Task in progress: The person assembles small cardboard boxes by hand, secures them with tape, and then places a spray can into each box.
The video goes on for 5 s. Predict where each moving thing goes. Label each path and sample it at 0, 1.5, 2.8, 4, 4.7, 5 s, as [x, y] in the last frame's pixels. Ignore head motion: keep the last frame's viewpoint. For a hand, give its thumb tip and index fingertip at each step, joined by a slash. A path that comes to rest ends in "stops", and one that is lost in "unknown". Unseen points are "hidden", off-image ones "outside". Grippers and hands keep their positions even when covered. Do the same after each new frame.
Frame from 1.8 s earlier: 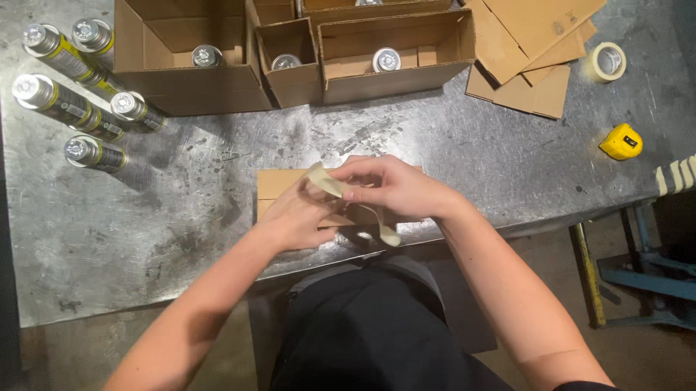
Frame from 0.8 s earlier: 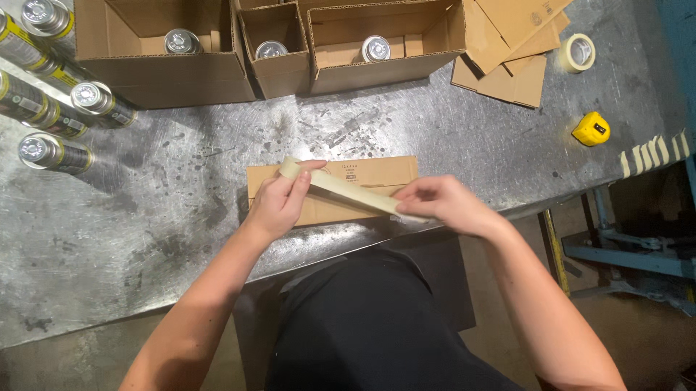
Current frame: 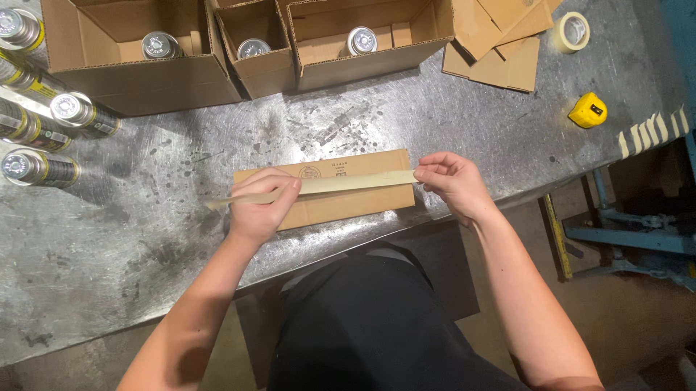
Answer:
left hand: [298, 180]/[301, 190] [296, 187]/[295, 200] [237, 202]/[231, 196] [246, 196]/[255, 199] [271, 187]/[239, 174] [259, 189]/[247, 178]
right hand: [417, 177]/[422, 161] [358, 212]/[415, 142] [317, 182]/[328, 153] [320, 184]/[330, 157] [363, 169]/[410, 131] [401, 168]/[397, 154]

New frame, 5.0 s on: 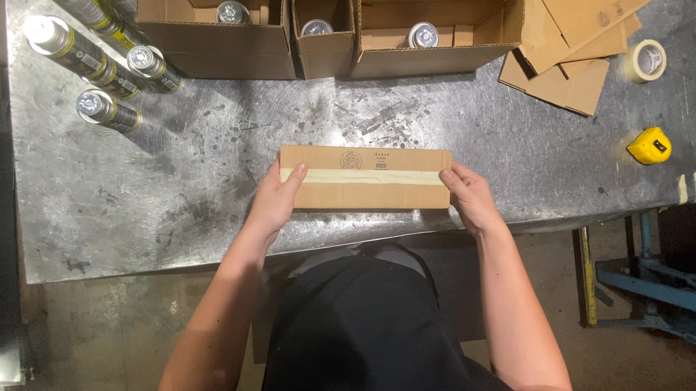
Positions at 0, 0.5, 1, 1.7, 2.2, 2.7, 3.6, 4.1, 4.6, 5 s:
long cardboard box: [365, 177] [363, 175] [364, 178] [317, 168] [323, 164] [325, 165] [297, 166] [300, 163] [337, 147] [436, 103]
spray can: [108, 111] [108, 111] [108, 111] [108, 111] [103, 111] [228, 161] [302, 163] [297, 165] [328, 150] [421, 110]
left hand: [302, 164]/[292, 152] [297, 161]/[284, 148] [298, 173]/[279, 158] [201, 194]/[222, 184] [126, 123]/[84, 107] [254, 183]/[219, 164] [322, 167]/[286, 168] [191, 224]/[168, 192] [289, 184]/[268, 163] [370, 143]/[354, 119]
right hand: [442, 169]/[440, 155] [429, 171]/[434, 155] [458, 153]/[449, 157] [379, 202]/[388, 170] [405, 209]/[417, 185] [381, 164]/[394, 147] [376, 184]/[387, 162] [387, 207]/[386, 170] [384, 189]/[396, 165] [472, 142]/[494, 119]

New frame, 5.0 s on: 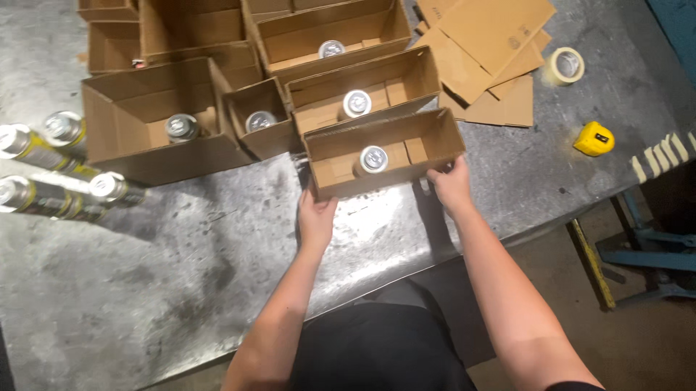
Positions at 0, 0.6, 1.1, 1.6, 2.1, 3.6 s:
long cardboard box: [383, 153] [373, 139] stops
spray can: [372, 162] [367, 143] stops
long cardboard box: [484, 38] [485, 30] [518, 18] [528, 139] [327, 241] [274, 269]
left hand: [335, 200]/[315, 181] [355, 242]/[348, 230] [379, 261]/[384, 256] [298, 253]/[297, 237] [213, 274]/[209, 260] [167, 333]/[213, 282]
right hand: [428, 176]/[443, 150] [464, 95]/[468, 99] [504, 81]/[519, 79] [670, 227]/[672, 205] [438, 212]/[442, 210] [339, 247]/[345, 232]

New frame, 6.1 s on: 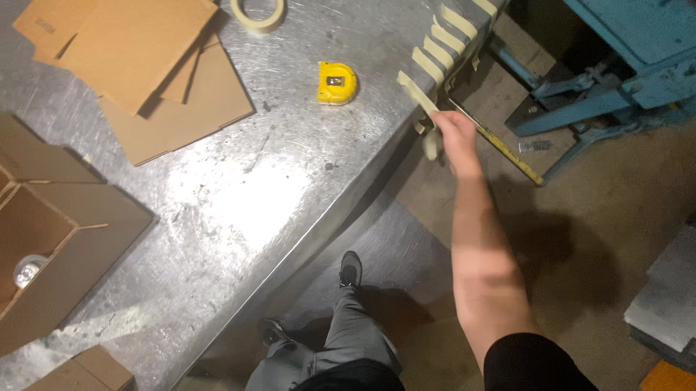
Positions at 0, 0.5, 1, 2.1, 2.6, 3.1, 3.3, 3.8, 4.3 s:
masking tape strip: [426, 109] outside outside outside outside outside outside outside outside
right hand: [427, 112]/[432, 114] [120, 285]/[95, 259] outside outside/[55, 376] [75, 382]/[86, 361] outside outside outside outside

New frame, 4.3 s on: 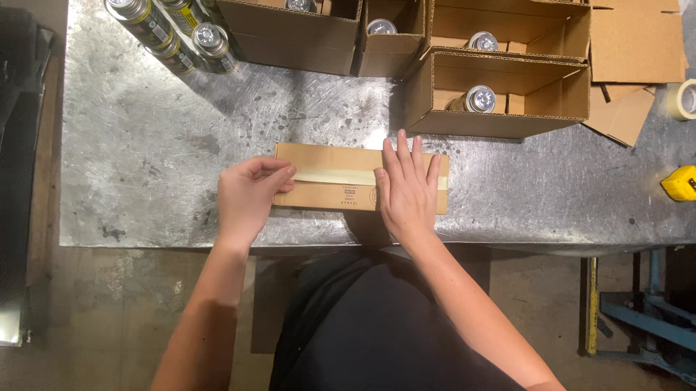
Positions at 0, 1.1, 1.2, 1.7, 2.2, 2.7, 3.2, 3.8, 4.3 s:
long cardboard box: [361, 179] [361, 178] [362, 178] [361, 179] [360, 180] [361, 180] [360, 180] [337, 157] [333, 167]
left hand: [294, 173]/[289, 163] [288, 168]/[275, 161] [290, 171]/[263, 162] [285, 169]/[274, 157] [308, 171]/[283, 157] [280, 168]/[280, 156] [281, 171]/[270, 154] [223, 173]/[239, 169] [225, 173]/[241, 165]
right hand: [378, 169]/[385, 141] [374, 168]/[383, 143] [374, 167]/[383, 143] [430, 175]/[444, 162] [427, 176]/[427, 172] [435, 174]/[431, 168] [433, 175]/[435, 168] [413, 207]/[428, 156] [401, 208]/[415, 173]

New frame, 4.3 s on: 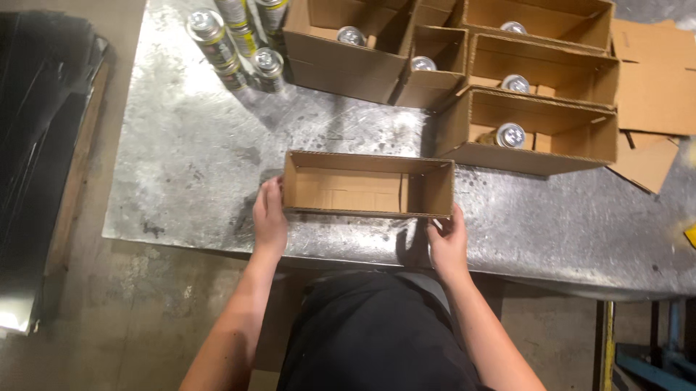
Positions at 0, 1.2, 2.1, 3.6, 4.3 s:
long cardboard box: [368, 186] [376, 174] [379, 190] [382, 114] [382, 114]
spray can: [268, 68] [337, 164] [376, 126] stops
small cardboard box: [656, 79] [656, 79] [656, 79] [656, 79] outside
left hand: [270, 182]/[282, 176] [348, 191]/[335, 147] [295, 200]/[301, 221] [391, 235]/[390, 224] [476, 268]/[479, 268]
right hand: [427, 231]/[443, 199] [427, 217]/[424, 208] [428, 235]/[456, 199] [584, 226]/[593, 228] [634, 117]/[630, 128]

